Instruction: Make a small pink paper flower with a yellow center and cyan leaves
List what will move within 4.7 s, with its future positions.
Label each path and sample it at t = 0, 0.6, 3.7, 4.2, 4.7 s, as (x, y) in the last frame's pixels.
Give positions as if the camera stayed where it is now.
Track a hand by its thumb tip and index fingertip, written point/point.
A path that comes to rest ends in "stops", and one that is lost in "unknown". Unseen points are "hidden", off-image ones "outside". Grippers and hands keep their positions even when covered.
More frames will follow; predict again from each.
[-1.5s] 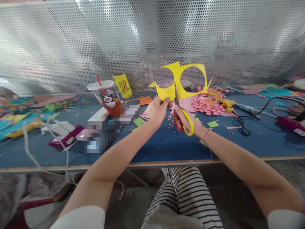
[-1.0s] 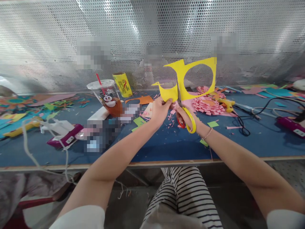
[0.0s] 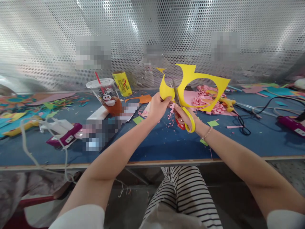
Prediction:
scissors with yellow and red handles: (181, 109) (175, 116) (181, 109) stops
yellow paper sheet with holes: (188, 80) (170, 83) (189, 96) (191, 96) (186, 99)
left hand: (171, 98)/(169, 98) (156, 94)/(155, 94) (170, 100)/(170, 102) (172, 101)/(170, 104) (168, 97)/(165, 97)
right hand: (173, 104)/(177, 113) (174, 107)/(172, 120) (177, 104)/(177, 115) unknown

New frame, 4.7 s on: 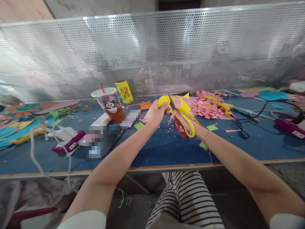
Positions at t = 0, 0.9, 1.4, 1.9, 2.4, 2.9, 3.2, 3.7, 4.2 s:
scissors with yellow and red handles: (178, 115) (181, 114) (198, 115) (207, 115) (210, 114) stops
yellow paper sheet with holes: (183, 106) (187, 105) (196, 111) (201, 114) (212, 114) stops
small yellow paper circle: hidden (166, 103) (168, 104) (176, 117) (174, 115) (176, 114) (177, 113) stops
small pink paper flower ring: hidden hidden (188, 119) (188, 119) (186, 117) (182, 113) (178, 113) stops
left hand: (167, 103)/(165, 104) (170, 107)/(168, 107) (166, 106)/(167, 106) (173, 118)/(172, 117) (172, 118)/(172, 116) (179, 119)/(180, 114) (178, 119)/(179, 113) (180, 116)/(177, 112) (177, 115)/(175, 113)

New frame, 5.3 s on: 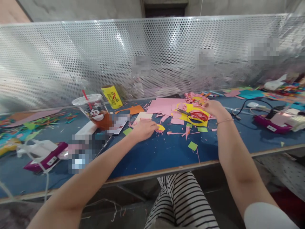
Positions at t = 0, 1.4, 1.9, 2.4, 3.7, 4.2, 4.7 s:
small yellow paper circle: (161, 128) (155, 123) (156, 123) (153, 122) (156, 125) stops
yellow hot glue gun: (202, 102) (211, 107) hidden hidden (174, 116) (176, 115) (175, 117)
left hand: (155, 130)/(160, 130) (155, 126)/(155, 124) (155, 126)/(155, 124) (153, 125)/(152, 123) (155, 128)/(155, 125) stops
right hand: (200, 109)/(203, 110) (212, 108)/(216, 111) unknown

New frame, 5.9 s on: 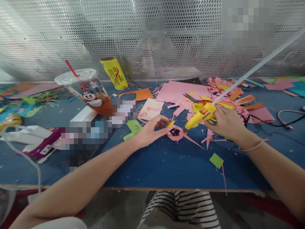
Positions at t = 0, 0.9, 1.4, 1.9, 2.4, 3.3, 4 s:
small yellow paper circle: (171, 125) (171, 125) (171, 124) (168, 120) stops
yellow hot glue gun: (202, 116) (194, 119) (196, 119) (188, 117) (188, 118) (190, 116) (190, 116)
left hand: (170, 130)/(170, 124) (170, 130)/(170, 124) (170, 129)/(169, 124) (167, 124)/(165, 121) stops
right hand: (205, 119)/(208, 113) (203, 123)/(203, 122) (203, 123)/(204, 120) (194, 123)/(197, 116) (196, 123)/(197, 119) (195, 120)/(199, 116) (198, 120)/(199, 117)

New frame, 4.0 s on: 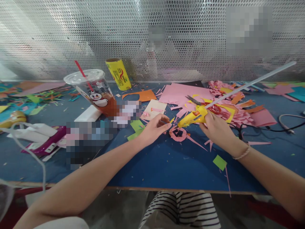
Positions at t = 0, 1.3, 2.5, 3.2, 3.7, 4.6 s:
small yellow paper circle: (172, 120) (172, 123) (181, 128) (178, 130) stops
yellow hot glue gun: (194, 117) (266, 107) (270, 112) stops
left hand: (171, 125)/(169, 122) (172, 129)/(171, 120) (177, 135)/(180, 123) (176, 136)/(177, 126) (173, 135)/(177, 128) (168, 139)/(178, 139)
right hand: (201, 122)/(202, 119) (272, 104)/(271, 108) (191, 125)/(184, 127) (191, 130)/(182, 132) (189, 131)/(180, 133) (187, 136)/(180, 136)

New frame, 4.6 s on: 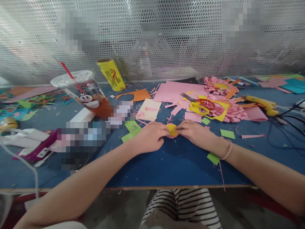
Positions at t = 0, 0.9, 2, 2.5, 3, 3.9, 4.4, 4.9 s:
small yellow paper circle: (172, 129) (173, 131) (170, 129) (165, 120) (166, 120) (167, 119) (162, 114) (160, 110)
small pink paper flower ring: (173, 133) (172, 133) (168, 133) (163, 124) (165, 126) (166, 125) (162, 119) (159, 115)
left hand: (162, 138)/(172, 137) (161, 140)/(176, 139) (163, 136)/(173, 129) (161, 123)/(160, 113) (162, 122)/(158, 114) (165, 123)/(163, 120) (160, 118)/(156, 115) (158, 115)/(153, 114)
right hand: (181, 134)/(174, 134) (183, 135)/(172, 137) (179, 130)/(173, 129) (172, 116)/(168, 117) (169, 121)/(169, 119) (170, 122)/(169, 119) (178, 116)/(177, 118) (190, 112)/(185, 111)

